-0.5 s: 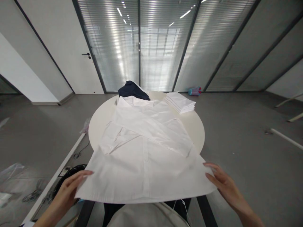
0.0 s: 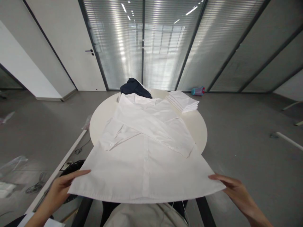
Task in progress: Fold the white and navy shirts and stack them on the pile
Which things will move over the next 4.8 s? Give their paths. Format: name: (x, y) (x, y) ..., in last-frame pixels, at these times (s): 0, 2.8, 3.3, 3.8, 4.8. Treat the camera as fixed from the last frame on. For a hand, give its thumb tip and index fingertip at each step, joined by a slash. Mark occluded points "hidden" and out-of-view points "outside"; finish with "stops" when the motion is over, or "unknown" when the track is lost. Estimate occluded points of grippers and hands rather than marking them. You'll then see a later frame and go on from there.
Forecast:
white button-up shirt: (146, 149) (143, 145) (141, 144) (142, 140) (142, 141)
right hand: (213, 183)/(210, 178) (146, 100)/(148, 99) (139, 104)/(143, 100) (159, 122)/(158, 123) (174, 180)/(184, 194)

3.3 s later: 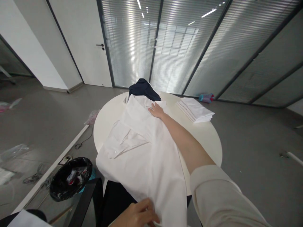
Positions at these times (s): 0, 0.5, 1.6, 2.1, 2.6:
left hand: outside (169, 152)/(174, 150) (133, 136)/(132, 135) (102, 184)/(103, 178) (91, 170)/(94, 162)
right hand: (148, 108)/(152, 104) (172, 134)/(171, 134) (189, 212)/outside (136, 223)/outside (82, 203)/(82, 201)

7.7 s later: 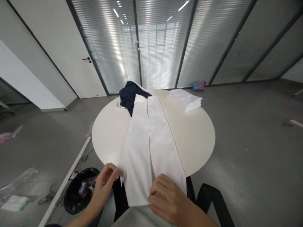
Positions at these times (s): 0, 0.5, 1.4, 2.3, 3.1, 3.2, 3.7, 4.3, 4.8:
white button-up shirt: (151, 145) (149, 149) (149, 149) (150, 151) (152, 133) stops
left hand: (119, 168)/(117, 175) (131, 186)/(130, 186) (124, 178)/(140, 174) (128, 194)/(144, 175) (134, 130)/(139, 134) (136, 131)/(138, 132) (132, 138)/(130, 128) (153, 149)/(154, 134) (154, 144)/(155, 129)
right hand: (150, 199)/(152, 202) (152, 206)/(154, 207) (183, 177)/(168, 173) (178, 186)/(166, 173) (169, 136)/(170, 141) (169, 137)/(169, 138) (172, 136)/(175, 130) (157, 144)/(159, 132) (159, 144)/(159, 133)

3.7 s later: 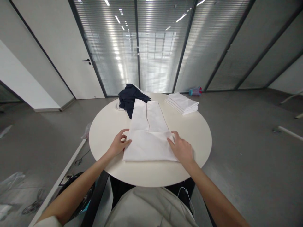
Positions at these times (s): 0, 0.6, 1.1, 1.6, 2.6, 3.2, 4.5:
white button-up shirt: (150, 132) (150, 134) (150, 134) (151, 136) (151, 137) (152, 139) (151, 140)
left hand: (131, 140)/(129, 130) (152, 152)/(153, 136) (153, 146)/(154, 131) (142, 108)/(144, 103) (144, 100)/(144, 99) (144, 122)/(144, 119) (144, 118)/(143, 117)
right hand: (170, 139)/(173, 133) (156, 147)/(157, 135) (157, 147)/(157, 136) (157, 112)/(154, 110) (155, 100)/(155, 99) (162, 121)/(161, 113) (167, 111)/(165, 113)

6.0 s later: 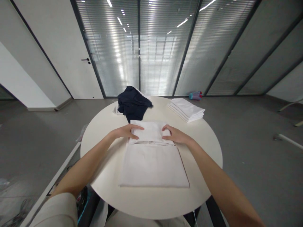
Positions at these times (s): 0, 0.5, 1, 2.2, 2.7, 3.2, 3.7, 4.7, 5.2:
white button-up shirt: (153, 153) (152, 154) (153, 153) (151, 160) (149, 166) (143, 168) (143, 165) (148, 142) (148, 139)
left hand: (137, 138)/(142, 130) (145, 136)/(148, 127) (135, 140)/(135, 136) (119, 185)/(125, 186) (111, 189)/(118, 186) (112, 182)/(123, 162) (117, 162)/(126, 159) (146, 130)/(144, 130) (144, 128)/(141, 127)
right hand: (163, 137)/(162, 131) (152, 134)/(152, 125) (169, 138)/(169, 136) (183, 192)/(179, 187) (185, 176)/(168, 164) (178, 179)/(166, 167) (178, 179)/(164, 174) (164, 131)/(166, 134) (160, 127)/(162, 128)

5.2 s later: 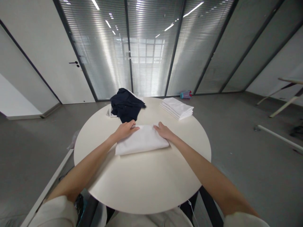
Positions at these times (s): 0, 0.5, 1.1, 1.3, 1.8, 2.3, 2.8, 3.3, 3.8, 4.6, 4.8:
white button-up shirt: (143, 139) (143, 135) (145, 133) (144, 134) (145, 134) (145, 134) (151, 127) (180, 89) (179, 103) stops
left hand: (139, 128)/(135, 128) (136, 127)/(130, 126) (146, 142)/(147, 129) (144, 148)/(147, 130) (141, 137)/(140, 125) (131, 132)/(123, 131) (135, 124)/(131, 117) (155, 86)/(155, 86) (148, 115)/(147, 116) (140, 125)/(138, 126) (140, 125)/(138, 126)
right hand: (154, 126)/(156, 127) (156, 123)/(159, 121) (151, 134)/(150, 125) (149, 138)/(149, 127) (149, 132)/(151, 124) (159, 126)/(161, 126) (166, 125)/(169, 114) (187, 98)/(189, 94) (185, 106)/(187, 104) (189, 107)/(191, 105) (176, 108)/(175, 106)

